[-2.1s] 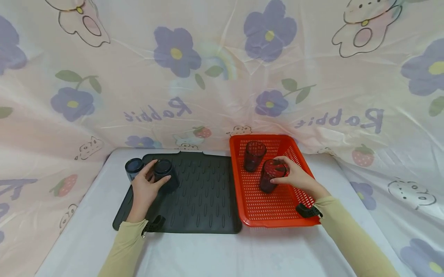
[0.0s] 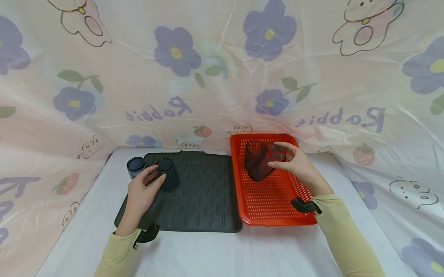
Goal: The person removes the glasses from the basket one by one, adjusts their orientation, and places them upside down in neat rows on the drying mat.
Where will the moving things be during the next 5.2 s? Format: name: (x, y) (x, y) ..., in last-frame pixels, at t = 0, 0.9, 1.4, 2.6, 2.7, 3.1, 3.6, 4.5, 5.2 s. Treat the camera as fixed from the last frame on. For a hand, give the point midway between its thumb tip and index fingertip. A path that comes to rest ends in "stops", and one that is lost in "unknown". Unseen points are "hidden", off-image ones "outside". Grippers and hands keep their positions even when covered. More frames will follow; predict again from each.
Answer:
smoky translucent drinking glass: (266, 163) (260, 151) (250, 152) (230, 161) (229, 161) (224, 164) (221, 167) (205, 165) (193, 168)
left hand: (162, 170) (180, 166) (191, 164) (214, 166) (214, 166) (216, 166) (211, 165) (196, 160) (187, 164)
right hand: (274, 153) (274, 142) (269, 143) (249, 153) (248, 153) (243, 157) (238, 167) (248, 162) (266, 159)

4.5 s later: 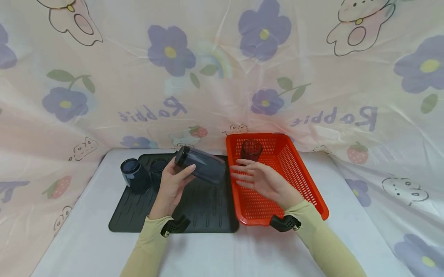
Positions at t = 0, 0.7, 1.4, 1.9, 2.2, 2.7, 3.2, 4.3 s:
smoky translucent drinking glass: (201, 165) (189, 169) (187, 173) (188, 175) stops
left hand: (192, 161) (183, 165) (185, 169) (188, 170) (188, 170) (190, 172) (190, 172) (186, 172)
right hand: (244, 162) (262, 159) (271, 160) (275, 160) (277, 159) (278, 158) (278, 158) (278, 153)

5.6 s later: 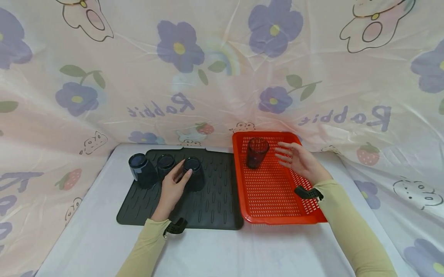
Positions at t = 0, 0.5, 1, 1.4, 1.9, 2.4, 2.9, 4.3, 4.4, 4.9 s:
smoky translucent drinking glass: (257, 153) (257, 153) (257, 153) (257, 153) (257, 153) (257, 153) (257, 153) (262, 160) (263, 161) (267, 165)
right hand: (285, 143) (282, 141) (279, 138) (275, 138) (268, 139) (263, 145) (262, 147) (268, 152) (269, 153) (274, 157)

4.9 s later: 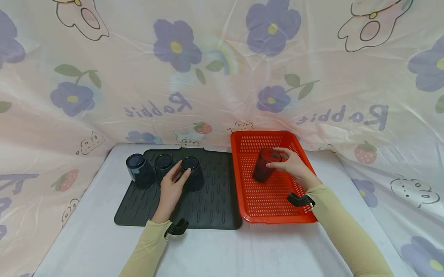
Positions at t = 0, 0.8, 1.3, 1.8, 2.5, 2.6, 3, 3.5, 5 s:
smoky translucent drinking glass: (266, 165) (268, 164) (267, 161) (263, 156) (251, 152) (250, 152) (241, 154) (233, 157) (228, 164)
right hand: (272, 157) (276, 156) (277, 153) (275, 149) (267, 144) (266, 143) (260, 144) (254, 148) (246, 154)

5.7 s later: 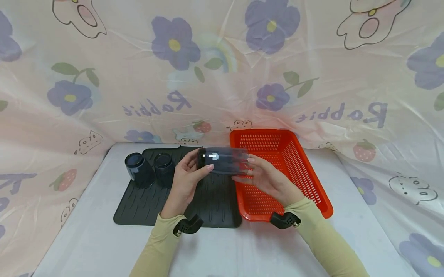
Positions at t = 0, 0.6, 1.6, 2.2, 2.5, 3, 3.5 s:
smoky translucent drinking glass: (223, 161) (215, 160) (211, 161) (212, 163) (213, 165) (214, 169) (218, 171)
left hand: (208, 159) (201, 155) (200, 156) (206, 157) (210, 160) (214, 164) (221, 166)
right hand: (243, 156) (244, 157) (266, 155) (280, 155) (283, 156) stops

